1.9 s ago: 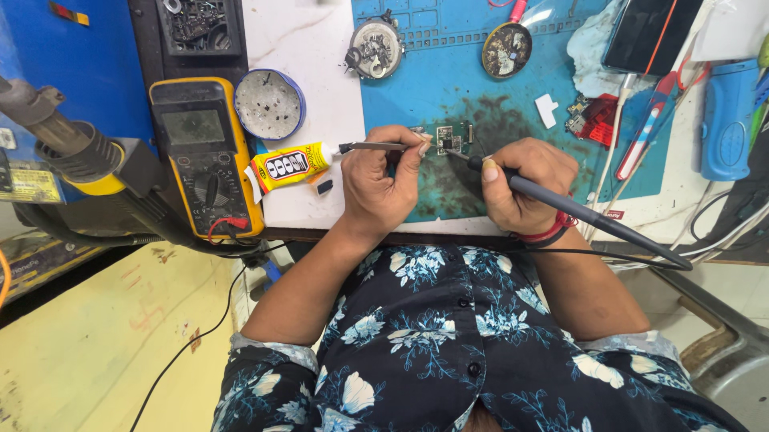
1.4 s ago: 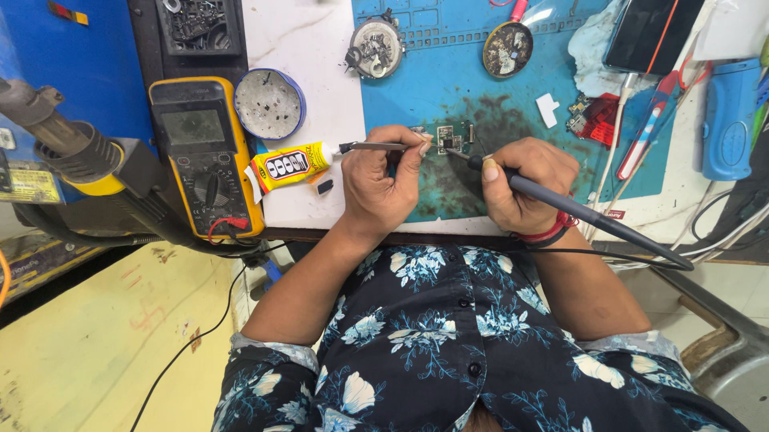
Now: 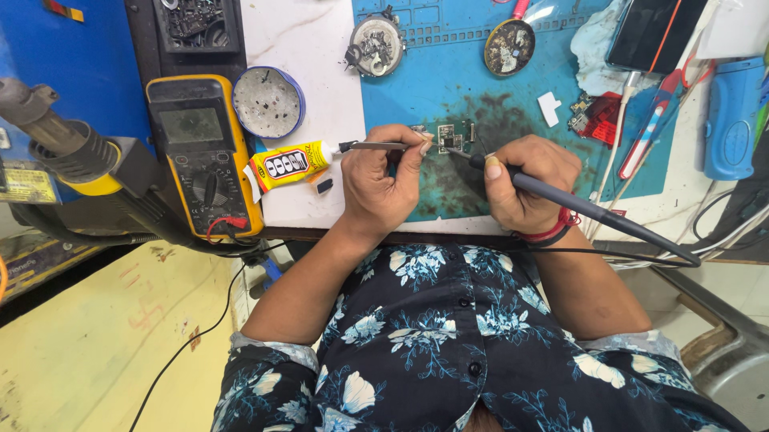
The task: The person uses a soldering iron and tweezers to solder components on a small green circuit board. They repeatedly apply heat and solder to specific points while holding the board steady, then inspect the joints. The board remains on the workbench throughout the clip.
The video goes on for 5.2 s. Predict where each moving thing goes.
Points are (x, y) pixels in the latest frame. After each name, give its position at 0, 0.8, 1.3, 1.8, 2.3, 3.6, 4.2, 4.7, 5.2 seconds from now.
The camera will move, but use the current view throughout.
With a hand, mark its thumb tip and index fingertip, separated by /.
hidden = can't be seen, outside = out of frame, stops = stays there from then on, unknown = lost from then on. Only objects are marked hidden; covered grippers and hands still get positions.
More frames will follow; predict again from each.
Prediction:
grey soldering iron: (550, 192) (550, 193) (552, 192) (551, 193) (532, 186) (549, 188) stops
right hand: (490, 158)/(502, 163) (490, 156)/(502, 164) (492, 157)/(502, 164) (492, 157)/(502, 164) (488, 154)/(509, 139) (487, 156)/(497, 160) stops

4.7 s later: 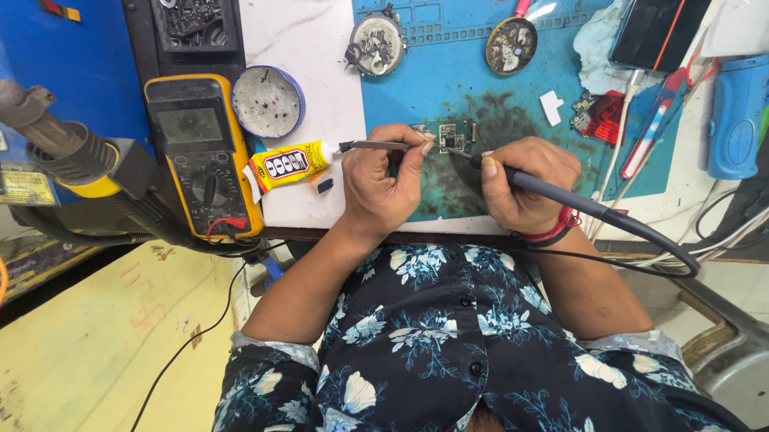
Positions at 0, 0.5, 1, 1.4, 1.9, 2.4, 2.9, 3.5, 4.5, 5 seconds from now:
grey soldering iron: (549, 190) (548, 190) (548, 191) (555, 191) (550, 192) (550, 190) (534, 184) (477, 160) (526, 212) (528, 215)
metal tweezers: (389, 145) (390, 144) (390, 144) (390, 144) (389, 144) (389, 143) (378, 133) (380, 121) (380, 135) (384, 144)
small green circuit board: (443, 138) (444, 137) (444, 138) (444, 138) (444, 137) (443, 136) (443, 131) (426, 123) (431, 142) (434, 148)
left hand: (425, 140)/(418, 137) (426, 142)/(417, 138) (425, 142)/(416, 136) (424, 140)/(417, 137) (424, 141)/(415, 137) (424, 142)/(415, 138) (416, 128)/(403, 120) (410, 123)/(401, 116) (411, 130)/(404, 127) (415, 137)/(408, 132)
right hand: (486, 155)/(495, 162) (485, 153)/(495, 161) (486, 154)/(496, 159) (492, 155)/(501, 159) (487, 154)/(495, 161) (488, 151)/(497, 158) (493, 140)/(500, 125) (458, 135)/(456, 112) (476, 167)/(478, 167) (475, 167)/(480, 168)

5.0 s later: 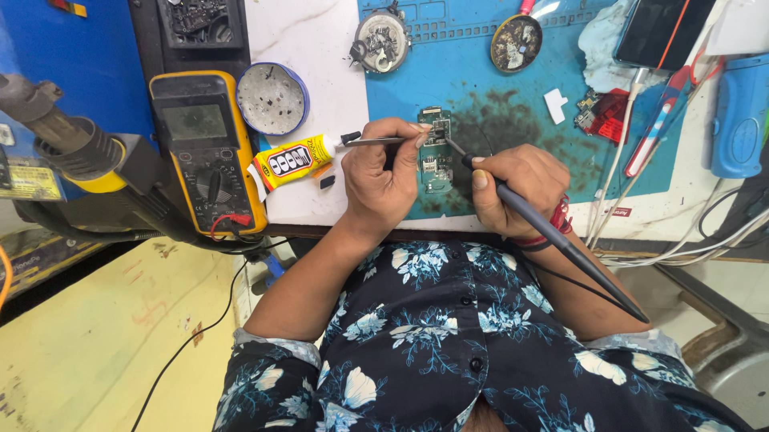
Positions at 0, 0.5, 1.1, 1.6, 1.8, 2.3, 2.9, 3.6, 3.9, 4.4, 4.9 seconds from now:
grey soldering iron: (530, 214) (529, 213) (531, 213) (532, 213) (532, 212) (530, 211) (529, 213) (531, 211) (530, 211) (533, 213) (476, 163)
right hand: (477, 166)/(482, 166) (479, 165)/(483, 167) (479, 164)/(485, 167) (481, 163)/(487, 166) (480, 162)/(486, 167) (479, 164)/(483, 167) (477, 165)/(482, 168) (478, 163)/(484, 166) (477, 162)/(483, 165) (481, 162)/(486, 166) (434, 166)/(459, 119)

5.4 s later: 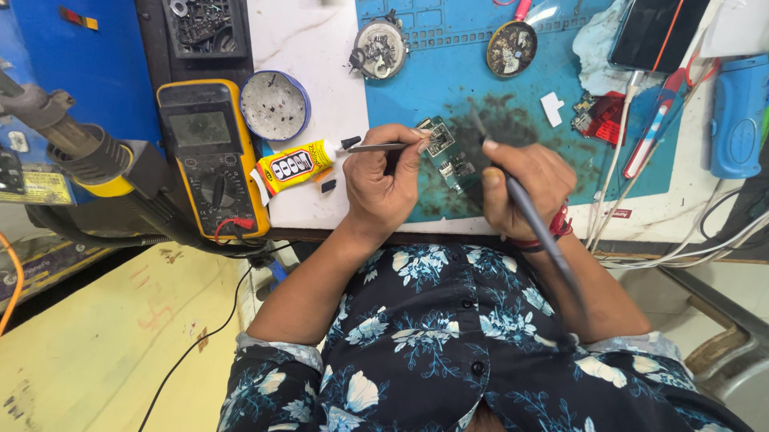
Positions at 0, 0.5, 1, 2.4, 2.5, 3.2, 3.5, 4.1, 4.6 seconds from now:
grey soldering iron: (523, 200) (528, 217) (529, 218) stops
right hand: (489, 163)/(491, 147) (478, 174)/(478, 169) stops

